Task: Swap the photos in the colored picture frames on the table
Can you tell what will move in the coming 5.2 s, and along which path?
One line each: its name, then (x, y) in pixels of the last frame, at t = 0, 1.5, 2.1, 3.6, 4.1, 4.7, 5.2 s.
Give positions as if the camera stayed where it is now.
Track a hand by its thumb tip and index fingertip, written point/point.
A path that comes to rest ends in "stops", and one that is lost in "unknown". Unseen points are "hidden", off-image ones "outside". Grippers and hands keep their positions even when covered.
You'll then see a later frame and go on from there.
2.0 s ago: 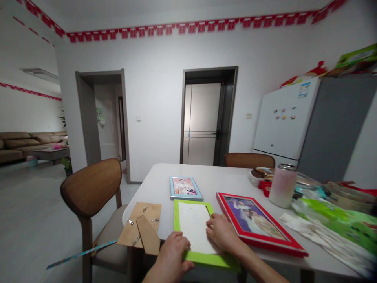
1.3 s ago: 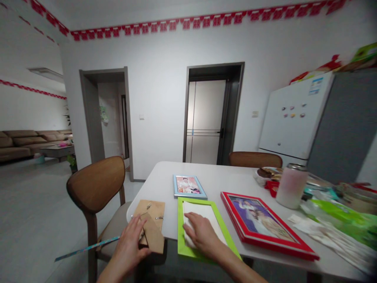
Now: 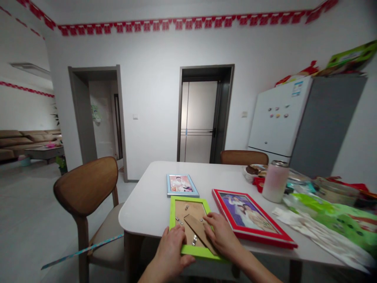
green picture frame: (194, 225) (194, 226) (192, 229) (247, 204) (251, 211) (242, 208) (242, 208)
light blue picture frame: (181, 185) (181, 185) (181, 185) (181, 185) (181, 185) (182, 184) (187, 211)
left hand: (193, 264)/(188, 244) (192, 265)/(188, 239) (191, 273)/(186, 239) (233, 217)/(230, 209) (241, 234)/(236, 213) (184, 213)/(176, 202) (177, 234)/(182, 245)
right hand: (205, 225)/(201, 222) (184, 225)/(181, 228) (186, 208)/(186, 211) (266, 205)/(262, 195) (270, 212)/(263, 204) (186, 201)/(182, 190) (186, 233)/(180, 225)

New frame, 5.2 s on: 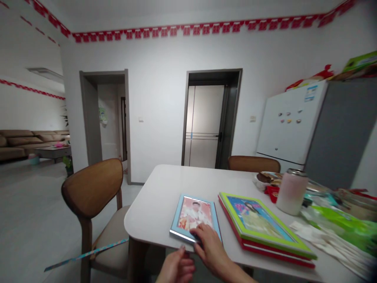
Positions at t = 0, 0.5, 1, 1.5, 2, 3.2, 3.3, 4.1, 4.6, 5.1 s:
light blue picture frame: (196, 219) (187, 210) (202, 227) (199, 233) (197, 235) (197, 235) (197, 235) (202, 241) (200, 228) (207, 223)
smaller brown backing board with stand: hidden (192, 212) (207, 228) (203, 233) (197, 234) (195, 233) (195, 233) (185, 216) (155, 222) (154, 223)
pink photo with cream paper insert: hidden hidden hidden hidden hidden hidden hidden hidden (197, 225) (200, 216)
left hand: (187, 245)/(192, 257) (204, 241)/(201, 226) (209, 262)/(217, 243) (196, 274)/(200, 250) (191, 268)/(189, 254) (193, 275)/(193, 250) (193, 274)/(193, 250) (173, 219)/(171, 210) (143, 224)/(142, 213) (214, 245)/(207, 218)

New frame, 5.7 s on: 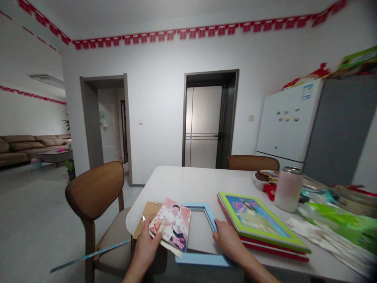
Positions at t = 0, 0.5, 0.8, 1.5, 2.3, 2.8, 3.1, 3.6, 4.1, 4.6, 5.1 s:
smaller brown backing board with stand: (148, 220) (148, 220) (148, 220) (148, 220) (148, 220) (150, 222) (170, 222) (202, 233) (199, 231) (198, 234) (198, 230)
pink photo with cream paper insert: (171, 225) (173, 227) (174, 209) (200, 228) (197, 231) (198, 226) (198, 226) hidden hidden hidden hidden
left hand: (157, 232)/(152, 219) (170, 252)/(182, 233) (167, 221)/(172, 212) (190, 251)/(187, 230) (183, 259)/(183, 232) (143, 244)/(148, 227) (168, 241)/(170, 226) (198, 255)/(196, 247) (199, 276)/(195, 256) (199, 269)/(194, 248) (198, 268)/(194, 242)
right hand: (218, 232)/(215, 226) (198, 234)/(193, 222) (191, 228)/(188, 219) unknown

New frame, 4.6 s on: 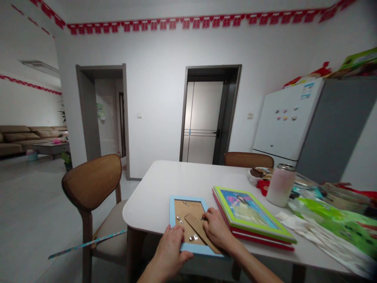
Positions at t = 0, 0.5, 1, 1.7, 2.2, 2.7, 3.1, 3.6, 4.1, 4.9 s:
green picture frame: (246, 210) (246, 210) (246, 210) (246, 210) (246, 210) (246, 210) (246, 210) (209, 191) (192, 180) (192, 180)
light blue picture frame: (194, 224) (193, 222) (192, 223) (190, 226) (190, 213) (250, 191) (250, 202) (204, 181) (190, 175) (190, 175)
smaller brown backing board with stand: (193, 223) (192, 219) (191, 219) (189, 227) (190, 211) hidden hidden hidden hidden hidden
red picture frame: (250, 237) (250, 237) (250, 237) (250, 237) (250, 237) (250, 237) (250, 237) (204, 202) (190, 192) (190, 192)
left hand: (192, 256)/(188, 237) (190, 255)/(188, 232) (189, 255)/(186, 239) (185, 267)/(183, 239) (193, 242)/(196, 228) (234, 199)/(222, 188) (240, 215)/(230, 205) (195, 193)/(194, 185) (178, 181)/(174, 174) (177, 159)/(188, 175)
right hand: (207, 220)/(203, 221) (195, 237)/(189, 238) (185, 220)/(181, 225) (185, 202)/(186, 205) (208, 203)/(206, 200) (264, 201)/(258, 198) (271, 212)/(270, 216) (217, 184)/(216, 185) unknown

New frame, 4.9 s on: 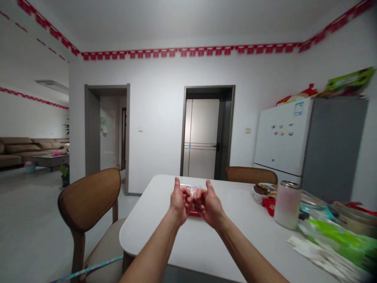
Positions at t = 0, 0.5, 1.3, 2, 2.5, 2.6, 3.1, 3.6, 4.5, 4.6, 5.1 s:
light blue picture frame: (191, 192) (192, 194) (212, 239) (209, 255) (209, 256) (208, 254) (208, 254) (206, 255) (207, 249) (205, 248) (215, 245)
smaller brown backing board with stand: hidden hidden (214, 237) (209, 254) (208, 254) (207, 252) (206, 251) (204, 252) (171, 231) (162, 233) (153, 238)
pink photo with cream paper insert: hidden hidden hidden hidden hidden hidden hidden hidden (204, 245) (204, 245) (213, 242)
left hand: (179, 177)/(190, 193) (178, 199)/(184, 217) (229, 274)/(231, 251) outside/(229, 280) outside/(197, 282) outside/(197, 282) outside outside/(195, 278) (162, 232)/(160, 223) (152, 234)/(151, 225) (171, 245)/(168, 227)
right hand: (206, 180)/(200, 197) (188, 206)/(188, 197) (245, 238)/(233, 225) (232, 256)/(224, 245) (217, 249)/(212, 244) (209, 258)/(204, 253) (193, 246)/(192, 249) (199, 227)/(197, 230) (213, 235)/(213, 227) (221, 243)/(222, 233) (232, 241)/(224, 228)

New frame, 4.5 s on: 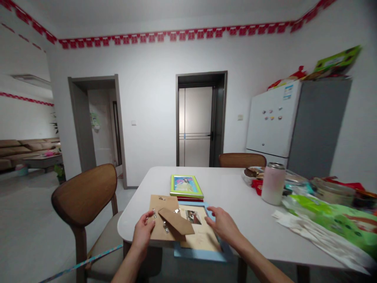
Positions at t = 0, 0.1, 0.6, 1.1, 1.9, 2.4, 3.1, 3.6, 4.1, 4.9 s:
light blue picture frame: (199, 230) (197, 230) (206, 226) (211, 229) (208, 235) stops
smaller brown backing board with stand: (165, 218) (157, 221) (147, 226) (147, 226) (147, 226) (147, 226) (147, 226) (147, 226) (147, 226) (157, 220)
pink photo with cream paper insert: (196, 227) (196, 227) (204, 223) (182, 218) (183, 231) (198, 217) (207, 229) (206, 229) (204, 228) (207, 230)
left hand: (156, 220)/(155, 212) (147, 223)/(146, 215) (165, 230)/(162, 215) (175, 217)/(175, 204) (181, 260)/(191, 237) (185, 221)/(185, 214) (202, 265)/(199, 242) (202, 273)/(203, 254) (199, 273)/(199, 246) (147, 238)/(150, 221)
right hand: (204, 218)/(204, 211) (212, 224)/(213, 214) (220, 220)/(214, 210) (223, 221)/(216, 213) (224, 225)/(220, 216) (208, 217)/(200, 215) (216, 220)/(218, 221) (218, 221)/(216, 221) (213, 226)/(209, 222) (164, 233)/(162, 216)

